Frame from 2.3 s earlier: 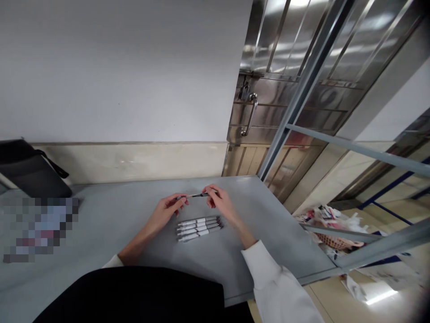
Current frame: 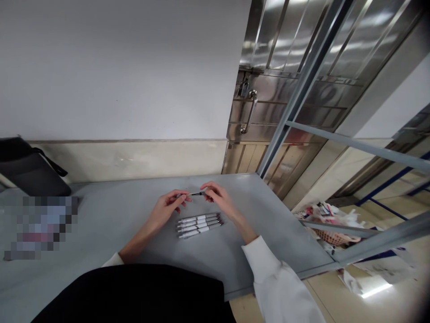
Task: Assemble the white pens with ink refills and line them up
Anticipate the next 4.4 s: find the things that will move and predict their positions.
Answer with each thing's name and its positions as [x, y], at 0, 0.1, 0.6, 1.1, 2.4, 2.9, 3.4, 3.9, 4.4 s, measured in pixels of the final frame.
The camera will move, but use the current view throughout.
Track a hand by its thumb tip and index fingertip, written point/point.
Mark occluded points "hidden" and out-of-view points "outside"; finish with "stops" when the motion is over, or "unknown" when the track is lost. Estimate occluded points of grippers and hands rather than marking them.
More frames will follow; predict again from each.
white pen with gray grip: [198, 194] [198, 194] [198, 195] [198, 194] [200, 193] [223, 191] [225, 188] stops
left hand: [187, 196]/[189, 195] [187, 195]/[188, 195] [185, 195]/[187, 197] [185, 193]/[187, 196] [194, 202]/[195, 208] [186, 196]/[190, 203] stops
right hand: [204, 190]/[201, 191] [203, 191]/[201, 191] [203, 189]/[199, 192] [203, 189]/[200, 191] [208, 180]/[205, 188] [239, 168]/[233, 178] [240, 170]/[237, 178] [239, 172]/[238, 179] [244, 171]/[240, 180]

